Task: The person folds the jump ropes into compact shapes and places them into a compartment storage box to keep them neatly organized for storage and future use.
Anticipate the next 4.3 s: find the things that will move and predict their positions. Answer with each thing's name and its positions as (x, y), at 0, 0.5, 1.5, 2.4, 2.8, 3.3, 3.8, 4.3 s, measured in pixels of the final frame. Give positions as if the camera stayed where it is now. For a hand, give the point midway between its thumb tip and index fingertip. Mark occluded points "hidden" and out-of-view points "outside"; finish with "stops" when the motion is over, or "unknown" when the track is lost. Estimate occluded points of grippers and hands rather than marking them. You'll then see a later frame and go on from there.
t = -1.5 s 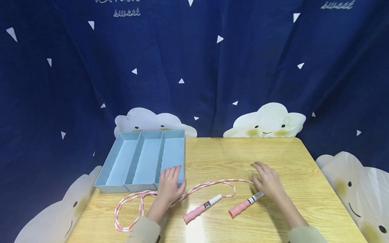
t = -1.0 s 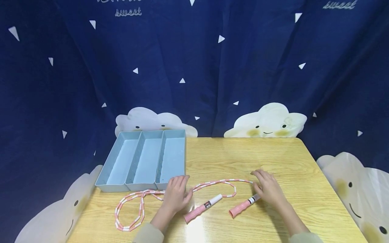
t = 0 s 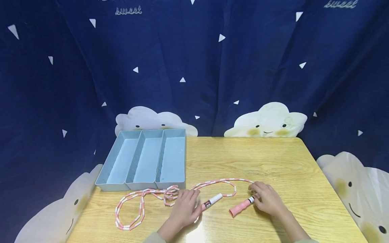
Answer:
pink and white jump rope: (206, 205) (207, 205) (207, 205) (206, 204) (207, 202) (209, 197) (211, 194) (215, 195)
left hand: (202, 198) (204, 203) (203, 209) (202, 209) (203, 207) (207, 203) (211, 203) (215, 202)
right hand: (254, 193) (254, 198) (254, 199) (253, 198) (252, 196) (248, 193) (242, 190) (236, 188)

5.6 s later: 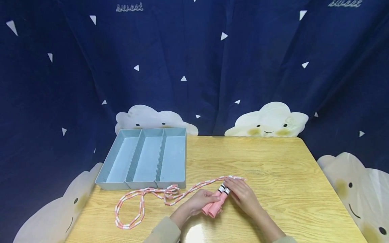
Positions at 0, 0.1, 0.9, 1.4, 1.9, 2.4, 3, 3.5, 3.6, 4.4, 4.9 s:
pink and white jump rope: (220, 193) (220, 193) (221, 193) (220, 191) (220, 190) (220, 190) (220, 189) (219, 189) (218, 189) (218, 187) (219, 182)
right hand: (228, 187) (228, 186) (226, 181) (226, 180) (225, 179) (225, 179) (224, 178) (225, 178) (226, 177) (229, 169) (229, 171)

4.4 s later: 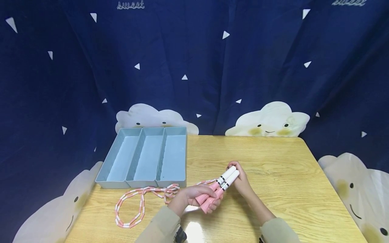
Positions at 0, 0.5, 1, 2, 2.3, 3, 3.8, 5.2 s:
pink and white jump rope: (219, 186) (220, 182) (217, 176) (210, 167) (209, 166) (208, 161) (202, 157) (196, 155)
left hand: (219, 197) (220, 194) (218, 186) (211, 178) (210, 177) (210, 173) (205, 168) (200, 166)
right hand: (230, 169) (229, 171) (227, 171) (226, 173) (224, 173) (223, 176) (224, 178) (225, 180)

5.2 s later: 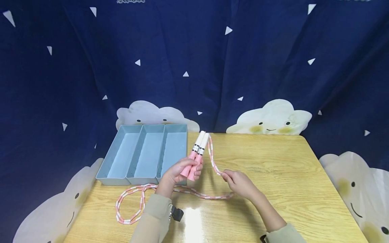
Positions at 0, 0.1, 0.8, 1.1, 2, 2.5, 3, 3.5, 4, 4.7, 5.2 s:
pink and white jump rope: (197, 153) (197, 154) (201, 158) (203, 161) (205, 173) (206, 177) (206, 176) (206, 177) (205, 180) stops
left hand: (201, 164) (202, 165) (204, 168) (205, 171) (206, 185) (209, 187) (208, 185) (205, 185) (204, 188) (200, 188) (200, 188)
right hand: (226, 179) (225, 178) (223, 177) (221, 177) (214, 178) (213, 176) (213, 174) (212, 175) (214, 176) (221, 176) (220, 173)

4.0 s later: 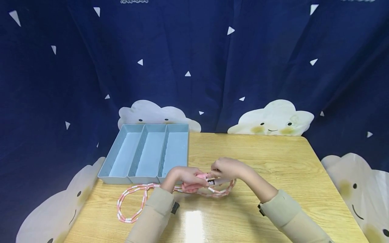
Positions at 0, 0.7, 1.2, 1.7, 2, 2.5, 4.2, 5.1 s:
pink and white jump rope: (206, 180) (205, 180) (206, 180) (208, 182) (210, 183) (211, 182) (206, 165) (201, 159)
left hand: (205, 187) (201, 187) (201, 188) (203, 190) (205, 191) (207, 190) (203, 175) (201, 167)
right hand: (215, 176) (222, 176) (221, 173) (216, 169) (213, 168) (212, 169) unknown

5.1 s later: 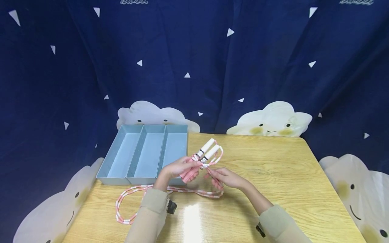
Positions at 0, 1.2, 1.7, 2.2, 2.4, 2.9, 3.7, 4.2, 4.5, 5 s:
pink and white jump rope: (200, 160) (197, 155) (195, 154) (194, 152) (194, 152) (193, 152) (197, 160) (201, 169) (202, 174) (206, 179)
left hand: (200, 168) (198, 163) (197, 163) (196, 162) (196, 161) (195, 162) (196, 170) (199, 177) (199, 181) (200, 187)
right hand: (210, 176) (214, 176) (216, 177) (220, 178) (221, 178) (221, 180) (219, 178) (220, 174) (221, 171) (220, 169)

